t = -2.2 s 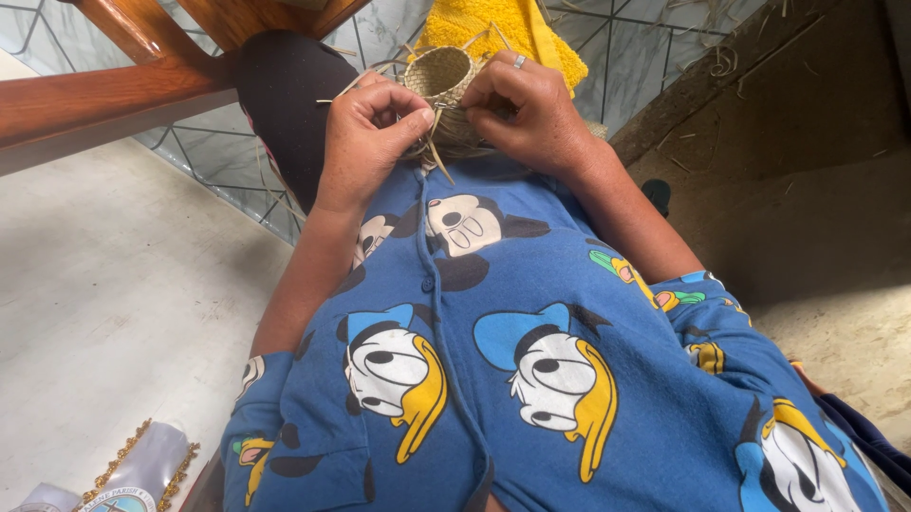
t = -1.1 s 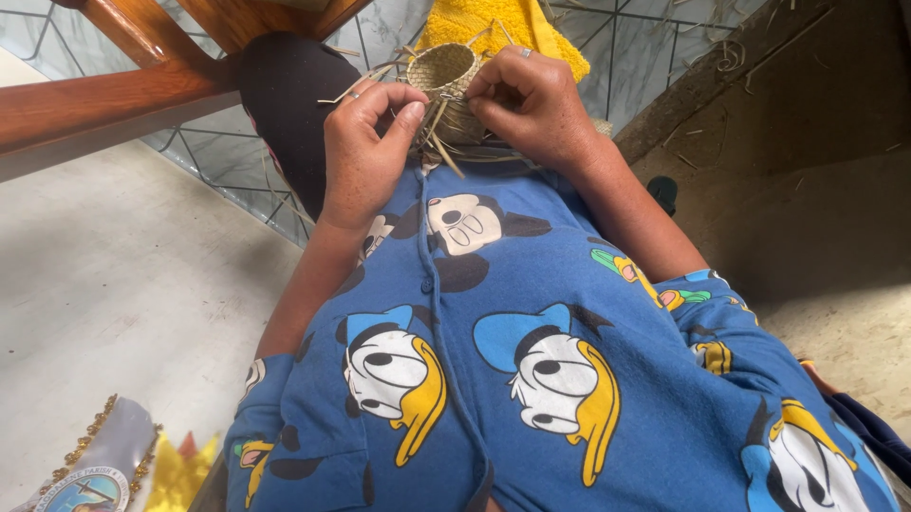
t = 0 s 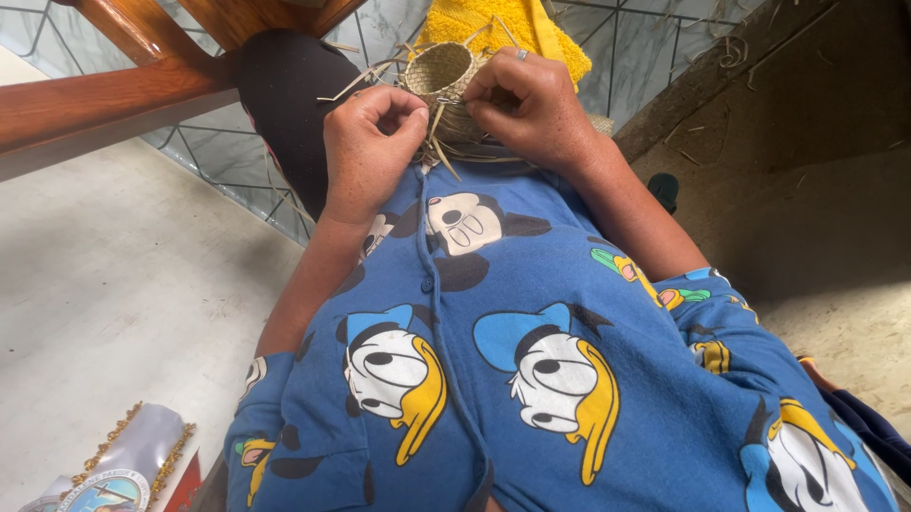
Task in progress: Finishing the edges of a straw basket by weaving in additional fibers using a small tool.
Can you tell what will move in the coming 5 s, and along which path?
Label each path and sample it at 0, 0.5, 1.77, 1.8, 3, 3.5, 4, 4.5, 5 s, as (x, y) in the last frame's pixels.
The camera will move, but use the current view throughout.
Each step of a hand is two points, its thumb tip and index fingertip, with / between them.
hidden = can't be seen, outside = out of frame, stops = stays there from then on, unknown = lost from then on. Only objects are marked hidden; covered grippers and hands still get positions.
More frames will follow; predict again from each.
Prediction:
left hand: (418, 111)/(424, 120) (421, 111)/(426, 121) (428, 108)/(426, 119) (427, 108)/(425, 119) (442, 98)/(422, 78) (418, 97)/(427, 118) (430, 98)/(433, 124) (424, 97)/(426, 121) (430, 113)/(428, 125)
right hand: (475, 101)/(473, 102) (477, 102)/(475, 106) (474, 106)/(472, 107) (474, 107)/(471, 107) (468, 107)/(463, 110) (520, 92)/(478, 94) (461, 113)/(475, 109) (540, 80)/(547, 87) (538, 85)/(546, 92)

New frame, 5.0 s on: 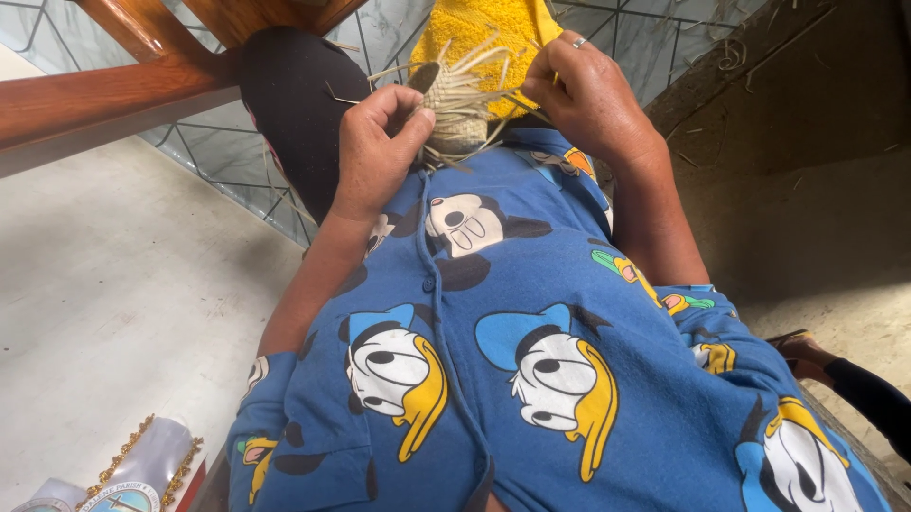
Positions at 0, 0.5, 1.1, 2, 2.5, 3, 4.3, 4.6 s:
small woven straw basket: (448, 108) (452, 94) (449, 103) (447, 105) (452, 86) (450, 79) (439, 80) (440, 82)
left hand: (428, 112)/(426, 123) (435, 110)/(442, 101) (431, 101)/(443, 107) (438, 102)/(450, 114) (455, 118)/(464, 111) (432, 109)/(421, 108) (424, 97)/(426, 111) (426, 99)/(426, 110)
right hand: (536, 85)/(543, 92) (479, 116)/(465, 117) (477, 104)/(459, 103) (463, 100)/(460, 111) (466, 84)/(474, 88) (472, 69)/(475, 74) (454, 90)/(460, 94) (454, 94)/(460, 100)

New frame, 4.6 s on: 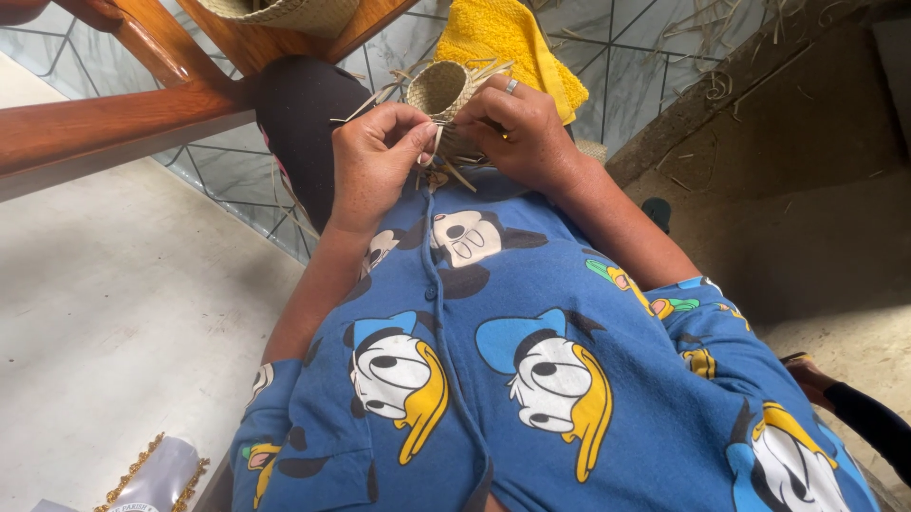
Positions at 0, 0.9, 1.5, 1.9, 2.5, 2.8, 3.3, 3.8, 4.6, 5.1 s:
small woven straw basket: (446, 108) (452, 108) (450, 107) (448, 108) (442, 109) (447, 118) (456, 126) (455, 122) (453, 110) (458, 113)
small pink-handled tool: hidden hidden hidden hidden hidden hidden (586, 150) (645, 150) (617, 134) (597, 123)
left hand: (433, 124)/(433, 133) (389, 157)/(396, 126) (429, 138)/(405, 123) (422, 124)/(428, 121) (431, 127)/(428, 129) (440, 121)/(422, 117) (436, 123)/(453, 115) (424, 116)/(439, 102) (446, 111)/(443, 108) (440, 122)/(450, 99)
right hand: (459, 119)/(464, 125) (472, 105)/(474, 112) (470, 108)/(472, 115) (467, 110)/(466, 115) (460, 117)/(459, 125) (465, 123)/(453, 127) (487, 128)/(458, 123) (561, 103)/(520, 98) (536, 92)/(518, 83) (491, 123)/(466, 122)

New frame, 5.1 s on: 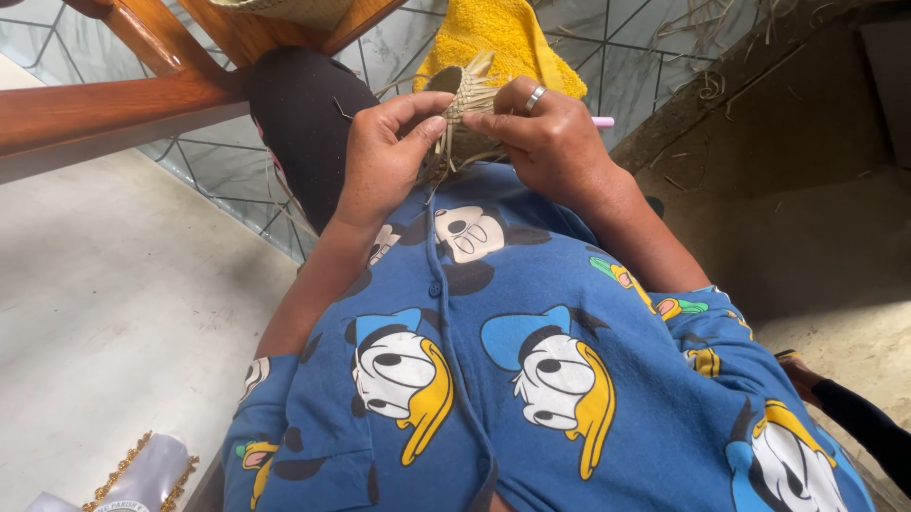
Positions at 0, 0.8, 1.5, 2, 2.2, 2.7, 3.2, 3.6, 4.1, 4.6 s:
small woven straw basket: (460, 111) (456, 132) (458, 106) (454, 100) (453, 102) (448, 100) (444, 103) (443, 105) (453, 116) (457, 117)
small pink-handled tool: (599, 122) (572, 132) hidden hidden hidden hidden hidden hidden (576, 137) (619, 147)
left hand: (442, 119)/(452, 96) (444, 137)/(449, 111) (462, 146)/(467, 131) (417, 107)/(414, 95) (421, 109)/(424, 96) (426, 115)/(432, 113) (427, 120)/(429, 131) (427, 122)/(428, 136) (421, 101)/(430, 108) (429, 121)/(441, 96)
right hand: (493, 121)/(468, 120) (471, 136)/(460, 134) (470, 110)/(478, 106) (475, 98)/(476, 99) (473, 98)/(469, 99) (471, 104)/(468, 105) (469, 110)/(466, 111) (465, 117)/(462, 119) (473, 115)/(463, 119) (536, 107)/(494, 96)

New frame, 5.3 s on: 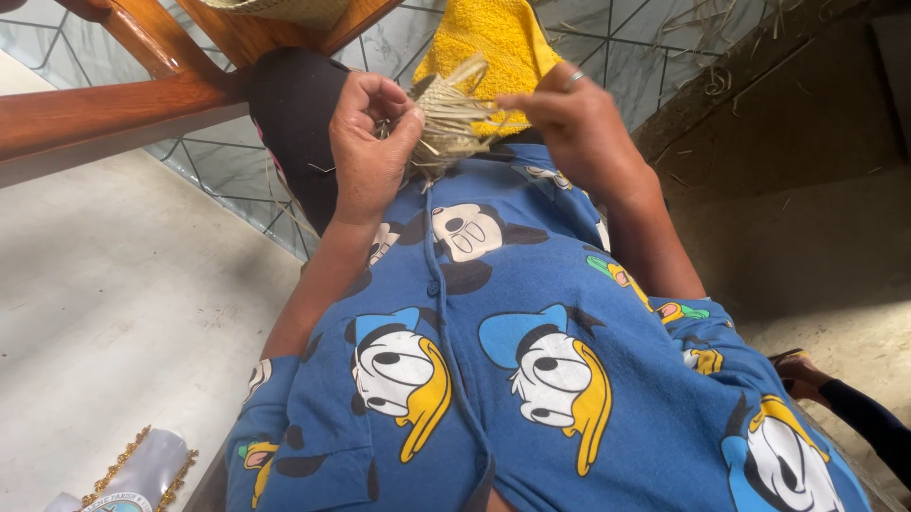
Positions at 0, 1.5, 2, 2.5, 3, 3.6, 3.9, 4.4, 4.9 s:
small woven straw basket: (444, 119) (448, 121) (449, 94) (441, 95) (443, 89) (438, 97) (437, 99) (440, 100) (444, 108)
left hand: (417, 110)/(402, 103) (438, 141)/(452, 101) (433, 128)/(467, 94) (457, 146)/(441, 131) (430, 113)/(434, 126) (419, 119)/(422, 129) (418, 119)/(420, 132) (421, 120)/(420, 133) (427, 120)/(425, 131)
right hand: (522, 110)/(498, 101) (461, 116)/(462, 120) (472, 93)/(482, 95) (466, 93)/(467, 89) (464, 91)/(464, 96) (455, 105)/(458, 110) (456, 105)/(460, 111) (456, 110)/(461, 116) (459, 116)/(459, 118)

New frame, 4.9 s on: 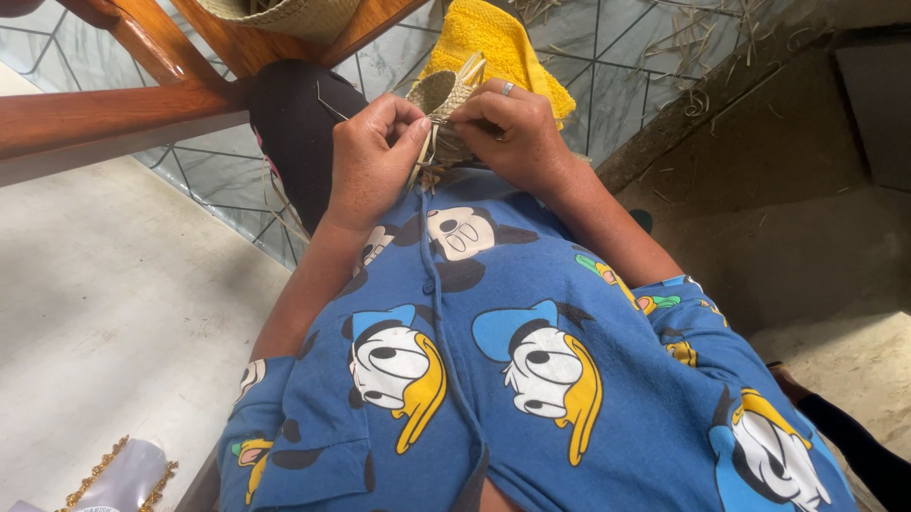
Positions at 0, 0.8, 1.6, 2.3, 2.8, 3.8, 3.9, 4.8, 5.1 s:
small pink-handled tool: hidden (611, 138) (599, 126) (585, 114) (580, 116) hidden hidden (562, 123) (556, 126)
left hand: (424, 123)/(421, 134) (424, 133)/(432, 120) (426, 124)/(426, 120) (430, 118)/(434, 113) (431, 122)/(434, 123) (453, 140)/(457, 133) (454, 143)/(458, 138) (412, 131)/(419, 113) (420, 124)/(426, 120)
right hand: (454, 121)/(455, 122) (523, 104)/(479, 99) (537, 107)/(507, 104) (479, 119)/(456, 117) (480, 123)/(454, 123) (456, 115)/(464, 120) (459, 109)/(462, 115) (466, 96)/(461, 103) (460, 105)/(453, 113)

